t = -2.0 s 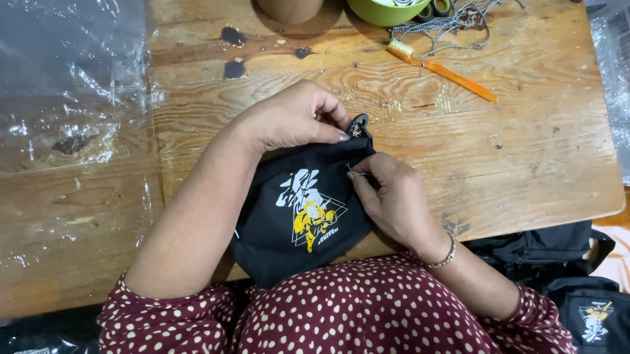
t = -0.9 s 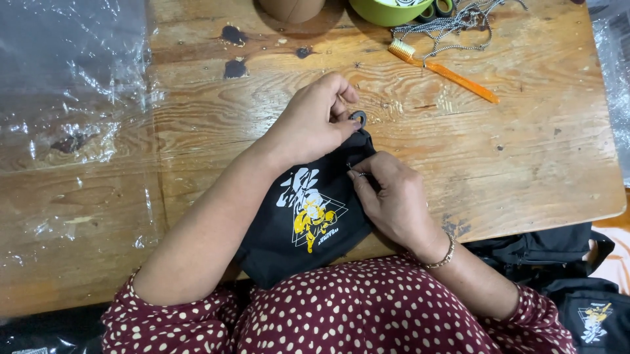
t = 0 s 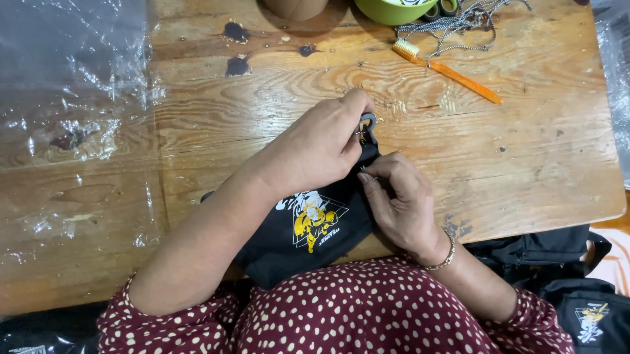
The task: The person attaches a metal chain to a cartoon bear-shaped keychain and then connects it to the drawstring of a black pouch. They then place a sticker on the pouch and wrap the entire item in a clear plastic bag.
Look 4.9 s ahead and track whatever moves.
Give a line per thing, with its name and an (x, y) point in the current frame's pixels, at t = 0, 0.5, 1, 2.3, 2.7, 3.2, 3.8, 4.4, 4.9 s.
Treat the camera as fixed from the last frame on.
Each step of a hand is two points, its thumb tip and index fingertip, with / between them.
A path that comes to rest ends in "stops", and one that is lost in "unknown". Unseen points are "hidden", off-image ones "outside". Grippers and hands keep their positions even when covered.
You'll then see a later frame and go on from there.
brown and white cartoon bear keychain tag: hidden hidden hidden hidden hidden (397, 190) hidden hidden (388, 211)
short metal ball chain: (366, 172) (360, 171) (359, 172) (363, 174) (374, 160) (391, 140) (381, 155) (381, 144) (366, 158)
left hand: (354, 139)/(364, 121) (358, 142)/(368, 107) (360, 148)/(346, 148) (357, 144)/(329, 151) (348, 141)/(324, 153) (354, 138)/(338, 145) (348, 160)/(322, 167) (347, 159)/(338, 164) (335, 150)/(340, 158)
right hand: (363, 173)/(364, 171) (358, 173)/(361, 172) (357, 172)/(360, 175) (356, 169)/(359, 172) (360, 170)/(361, 171) (364, 143)/(370, 143) (364, 147)/(369, 145) (376, 146)/(385, 145) (368, 161)/(366, 158)

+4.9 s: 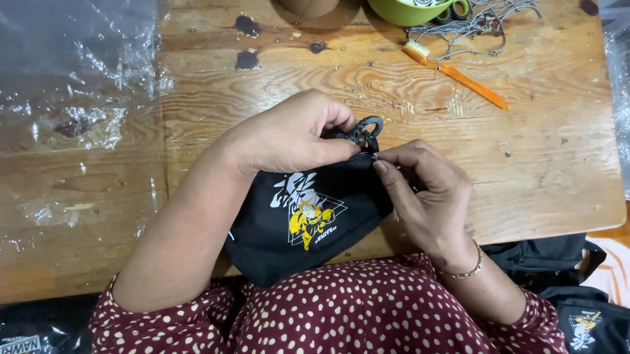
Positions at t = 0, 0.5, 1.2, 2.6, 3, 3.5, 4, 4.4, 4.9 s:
brown and white cartoon bear keychain tag: (397, 210) hidden hidden (404, 194) (406, 197) (406, 191) (391, 172) (378, 155) (384, 171)
short metal ball chain: (377, 156) (372, 154) (396, 143) (400, 149) (410, 151) (406, 148) hidden hidden hidden
left hand: (346, 148)/(350, 156) (349, 151)/(358, 151) (348, 127)/(363, 129) (366, 153)/(373, 141) (360, 140)/(379, 145) (365, 141)/(377, 142) (352, 122)/(345, 131) (354, 127)/(353, 131) (341, 129)/(335, 140)
right hand: (379, 160)/(377, 156) (373, 153)/(370, 153) (378, 141)/(379, 140) (379, 149)/(381, 146) (385, 151)/(400, 152) (367, 148)/(389, 148) (383, 143)/(373, 137) (360, 147)/(358, 135) (355, 131)/(366, 132)

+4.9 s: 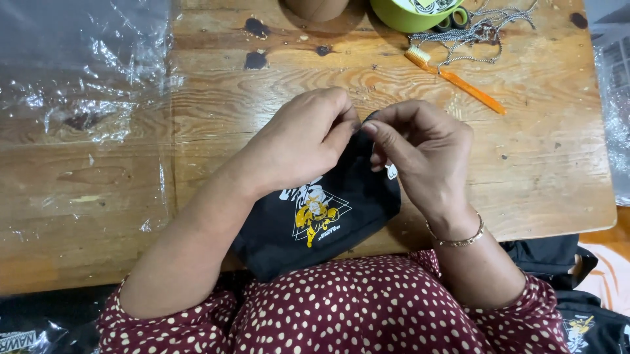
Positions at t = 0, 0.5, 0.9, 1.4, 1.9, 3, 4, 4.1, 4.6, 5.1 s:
brown and white cartoon bear keychain tag: (392, 165) (379, 111) (381, 113) (386, 139) (385, 136) (388, 108) (391, 121) (389, 117) (383, 113) (383, 111)
short metal ball chain: hidden hidden hidden (382, 112) (389, 107) hidden (370, 126) (371, 125) (372, 124) (376, 133)
left hand: (352, 124)/(345, 135) (356, 123)/(349, 135) (359, 119)/(353, 126) (374, 120)/(371, 127) (373, 118)/(377, 122) (369, 119)/(363, 122) (371, 111)/(384, 112) (372, 109)/(385, 111) (367, 108)/(367, 114) (358, 108)/(359, 116)
right hand: (365, 126)/(375, 127) (359, 134)/(361, 131) (360, 131)/(366, 128) (386, 113)/(401, 101) (385, 109)/(381, 104) (369, 120)/(366, 124) (380, 115)/(368, 117) (378, 114)/(371, 118) (368, 131)/(375, 130) (371, 138)/(378, 135)

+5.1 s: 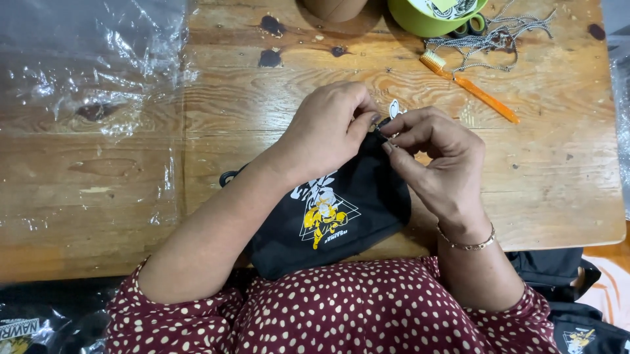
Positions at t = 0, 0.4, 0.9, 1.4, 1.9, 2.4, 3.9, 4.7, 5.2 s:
brown and white cartoon bear keychain tag: (398, 116) (398, 116) (406, 152) (395, 107) (395, 102) (396, 104) (410, 109) (413, 122) (414, 123)
short metal ball chain: (389, 138) (383, 122) (390, 116) hidden hidden hidden hidden (392, 131) (394, 130)
left hand: (371, 111)/(372, 119) (372, 117)/(375, 98) (379, 132)/(383, 130) (376, 126)/(375, 130) (377, 109)/(388, 112) (382, 123)/(385, 122) (386, 120)/(389, 136) (395, 117)/(395, 119) (392, 116)/(389, 122)
right hand: (384, 142)/(392, 140) (374, 130)/(392, 128) (391, 121)/(403, 117) (376, 125)/(378, 116) (381, 121)/(381, 116) (385, 130)/(392, 121) (396, 122)/(386, 138) (397, 116)/(389, 133) (399, 115)/(396, 133)

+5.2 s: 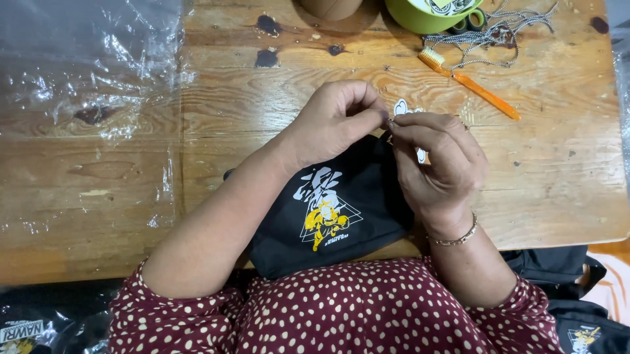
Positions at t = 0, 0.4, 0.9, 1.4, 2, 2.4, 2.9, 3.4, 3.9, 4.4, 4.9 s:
brown and white cartoon bear keychain tag: (411, 122) (405, 124) (397, 127) (387, 163) (373, 188) (374, 185) (371, 185) (369, 185) (364, 185) (360, 183) (358, 175)
short metal ball chain: (390, 129) (390, 124) (387, 119) (386, 121) (382, 151) (385, 148) (382, 147) (379, 136) (377, 143) (381, 146) (374, 131)
left hand: (388, 115)/(386, 121) (379, 111)/(375, 120) (374, 107)/(378, 113) (392, 131)/(381, 100) (380, 123)/(389, 120) (380, 142)/(389, 132) (375, 136)/(384, 130) (380, 137)/(388, 136) (372, 129)/(373, 141) (371, 128)/(378, 116) (369, 135)/(374, 111)
right hand: (395, 114)/(392, 132) (392, 125)/(406, 123) (401, 139)/(400, 94) (392, 155)/(393, 120) (387, 179)/(391, 159) (387, 175)/(392, 156) (383, 169)/(391, 148) (367, 167)/(367, 160) (366, 167)/(365, 165) (379, 143)/(375, 138) (374, 132)/(369, 132)

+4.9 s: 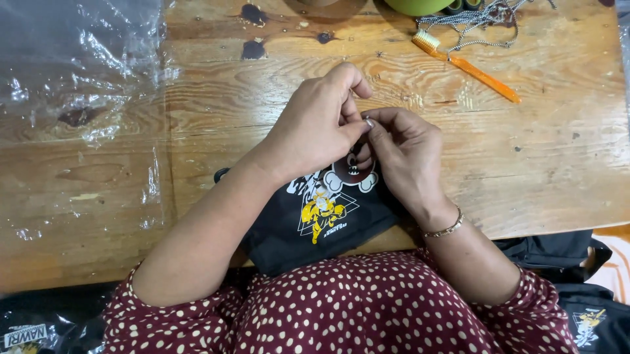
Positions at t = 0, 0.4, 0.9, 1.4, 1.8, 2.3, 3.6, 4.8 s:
brown and white cartoon bear keychain tag: (352, 167) (352, 166) (354, 166) (352, 164) (354, 166) (352, 161) (352, 157) (364, 160)
short metal ball chain: (367, 121) (371, 117) (377, 111) (374, 114) (373, 115) (373, 121) (371, 122) (365, 125)
left hand: (362, 126)/(365, 101) (368, 115)/(367, 100) (363, 111)/(366, 119) (364, 115)/(360, 113) (365, 117)/(359, 119) (370, 120)/(377, 106) (369, 132)/(364, 131) (371, 117)/(380, 118)
right hand: (368, 122)/(362, 122) (362, 130)/(361, 128) (375, 116)/(369, 123) (376, 115)/(369, 123) (379, 112)/(372, 120) (376, 113)/(366, 108) (370, 129)/(376, 119) (371, 126)/(367, 127)

